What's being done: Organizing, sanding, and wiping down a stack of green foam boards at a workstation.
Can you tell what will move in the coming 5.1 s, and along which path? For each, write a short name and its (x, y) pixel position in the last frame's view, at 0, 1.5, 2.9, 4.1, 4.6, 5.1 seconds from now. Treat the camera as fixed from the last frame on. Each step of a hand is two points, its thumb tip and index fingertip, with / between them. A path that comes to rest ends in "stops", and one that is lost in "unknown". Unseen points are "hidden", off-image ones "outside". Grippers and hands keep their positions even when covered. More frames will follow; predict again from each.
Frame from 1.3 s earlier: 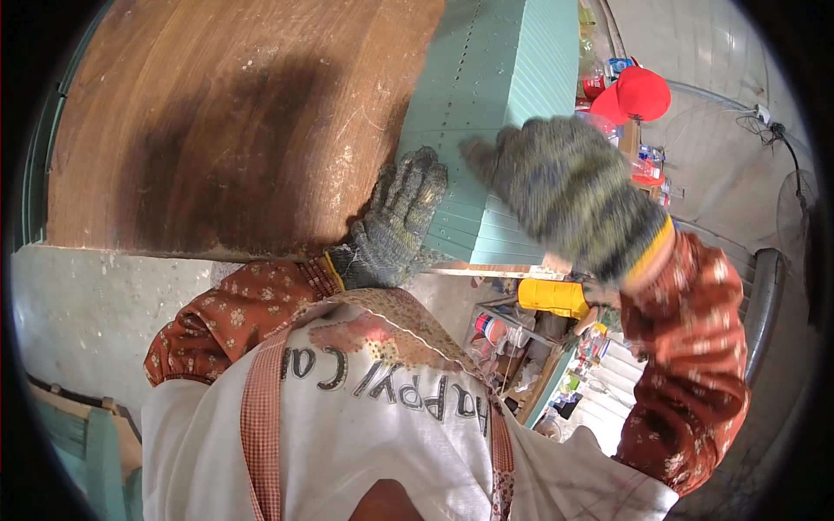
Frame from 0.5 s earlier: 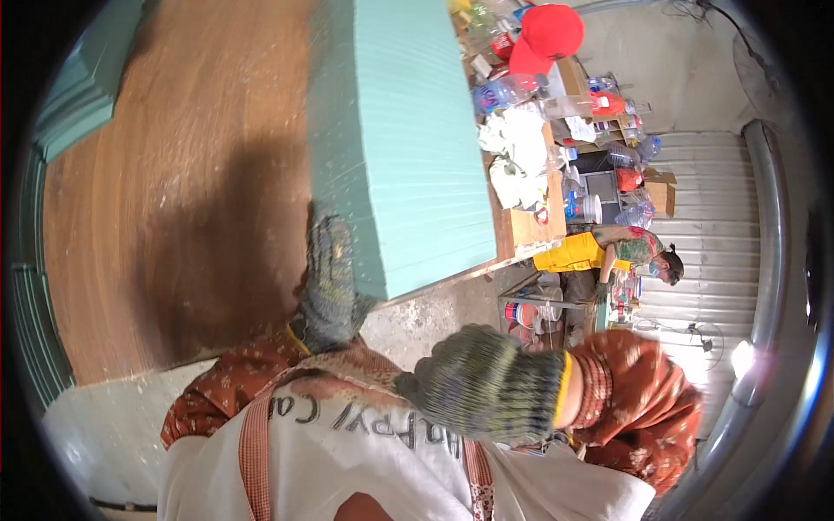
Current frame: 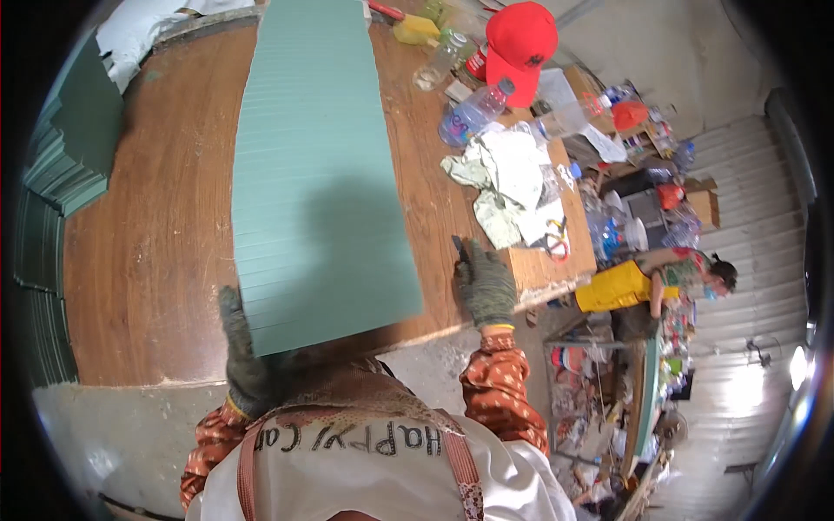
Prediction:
gray sanding block: hidden hidden (399, 284) (341, 110) (349, 31) (348, 0)
left hand: (277, 323)/(264, 294) (218, 377)/(179, 374) (214, 169)/(220, 107) (267, 9)/(262, 3) (306, 7)/outside (312, 15)/(293, 6)
right hand: (463, 263)/(474, 245) (420, 10)/outside (416, 309)/(418, 252) (345, 129)/(345, 91) (351, 45)/(359, 13) (351, 9)/outside

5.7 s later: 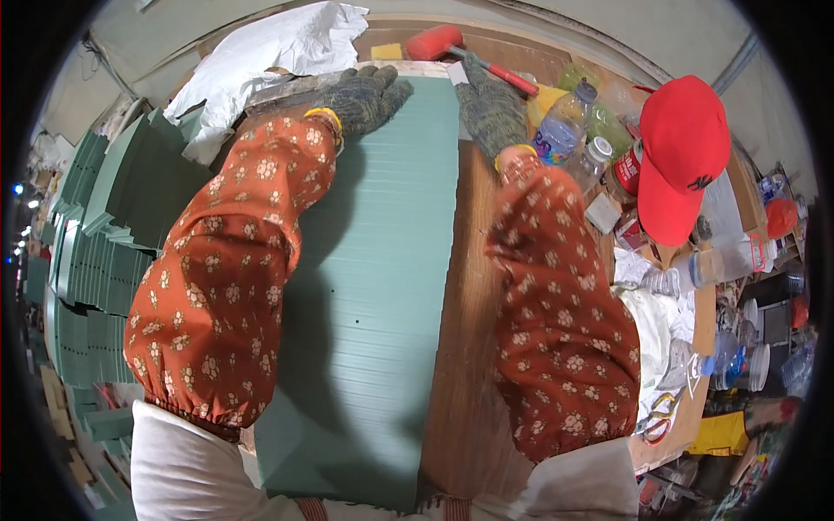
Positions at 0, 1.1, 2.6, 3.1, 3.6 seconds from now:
stack of long green boards: (371, 274) (371, 274) (371, 274) (406, 302) (344, 369)
gray sanding block: (457, 74) (432, 445) hidden (400, 486) (391, 403)
left hand: (399, 100)/(398, 84) (397, 70)/(384, 63) (308, 60)/(312, 37) (367, 211)/(371, 160) (277, 485)/(266, 432)
right hand: (462, 92)/(466, 72) (419, 469)/(412, 458) outside (412, 512)/(397, 504) (414, 418)/(395, 377)

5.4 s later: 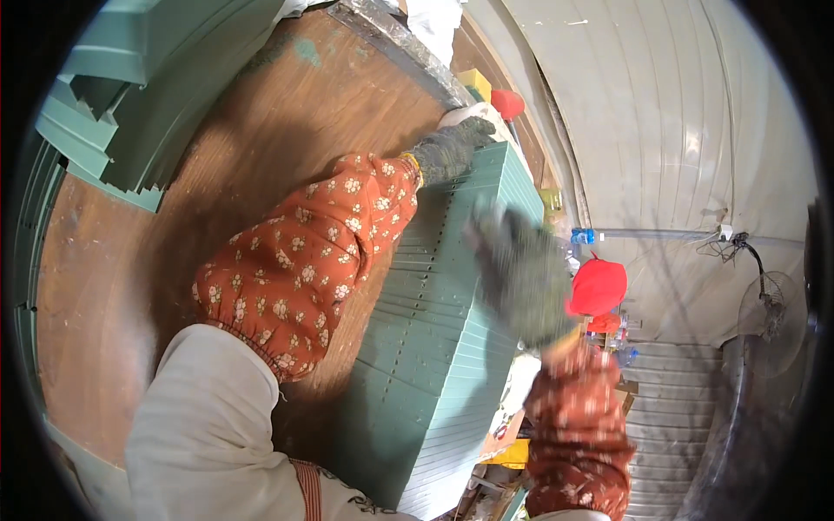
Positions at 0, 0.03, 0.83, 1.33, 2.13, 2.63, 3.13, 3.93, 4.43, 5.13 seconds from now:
gray sanding block: (483, 219) (457, 180) (485, 132) (470, 184) (423, 254) (389, 303) (393, 253) hidden hidden hidden
left hand: (462, 118)/(472, 117) (456, 111)/(465, 110) (480, 114)/(486, 117) (473, 118)/(481, 122) (363, 332)/(380, 292) (359, 412)/(347, 363) (363, 408)/(349, 360) (364, 398)/(346, 342) (364, 382)/(345, 316) (370, 410)/(353, 354)
right hand: (466, 246)/(457, 202) (465, 210)/(458, 169) (494, 144)/(498, 122) (482, 214)/(473, 178) (473, 177)/(469, 144) (402, 315)/(390, 275) (408, 278)/(403, 242) (373, 457)/(338, 442) (435, 308)/(439, 274) (464, 396)/(480, 370)

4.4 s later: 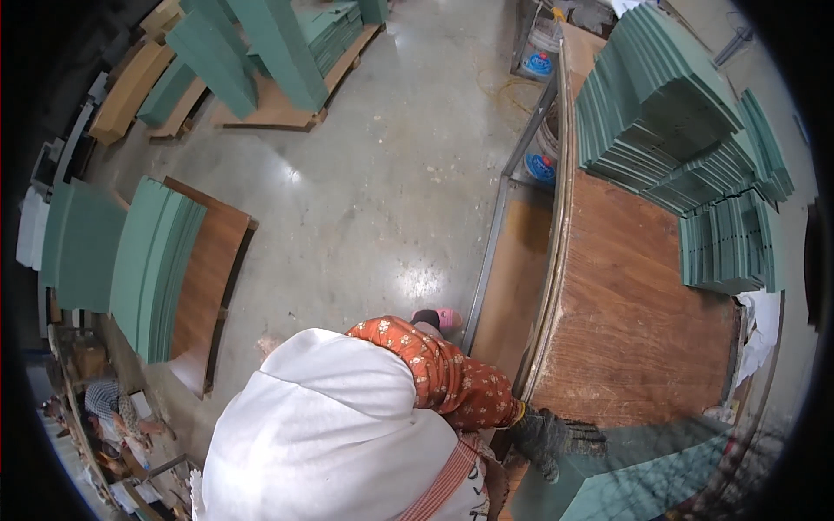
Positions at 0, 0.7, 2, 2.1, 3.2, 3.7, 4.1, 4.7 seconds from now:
stack of long green boards: (625, 472) (625, 472) (625, 472) (625, 472) (625, 472) (625, 472) (625, 472) (608, 502)
gray sanding block: hidden hidden (590, 504) (580, 513) outside stops
white cloth: outside outside outside outside outside hidden (676, 481) (742, 420)
left hand: (544, 482)/(594, 447) (518, 495)/(569, 464) (498, 514)/(543, 496) (503, 499)/(533, 487) (537, 284)/(559, 242) (639, 446)/(687, 401) (697, 474)/(713, 460) (734, 451)/(742, 440)
right hand: (614, 503)/(640, 489) outside outside/(593, 500) outside/(586, 509) outside unknown

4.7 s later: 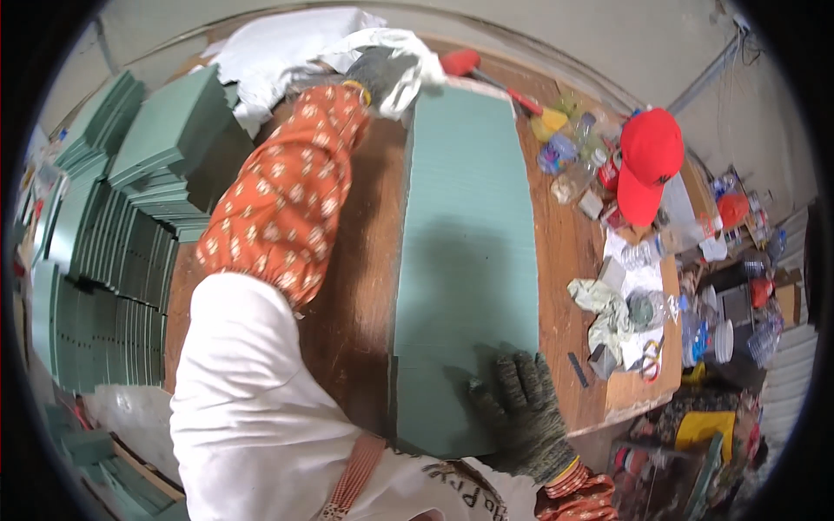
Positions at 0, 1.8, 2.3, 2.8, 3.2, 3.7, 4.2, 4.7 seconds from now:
stack of long green boards: (467, 260) (465, 285) (453, 295) (559, 342) stops
white cloth: (397, 68) (237, 334) (236, 428) (595, 358) (536, 389) (507, 160) (352, 442) outside
left hand: (419, 80)/(412, 66) (246, 365)/(238, 329) (254, 417)/(251, 410) (502, 465)/(523, 377) (413, 423)/(397, 371) (386, 415)/(366, 366) (355, 397)/(330, 362) (251, 433)/(235, 353)
right hand: (471, 437)/(475, 384) (493, 429)/(499, 364) (481, 435)/(484, 376) (618, 383)/(636, 344) (514, 399)/(520, 367) (512, 137)/(506, 136) (378, 430)/(337, 411) (374, 488)/(361, 434)

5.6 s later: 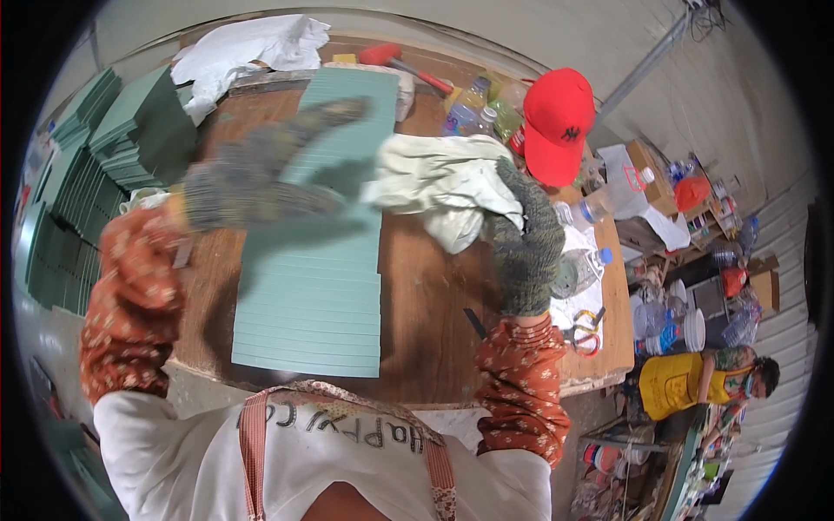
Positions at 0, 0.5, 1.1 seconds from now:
pale green rag: (443, 185) (497, 220) (445, 278)
left hand: (335, 204)/(361, 121) (478, 238)/(480, 178) (384, 202)/(393, 163)
right hand: (495, 209)/(505, 169) (465, 281)/(486, 263) (412, 297)/(423, 258)

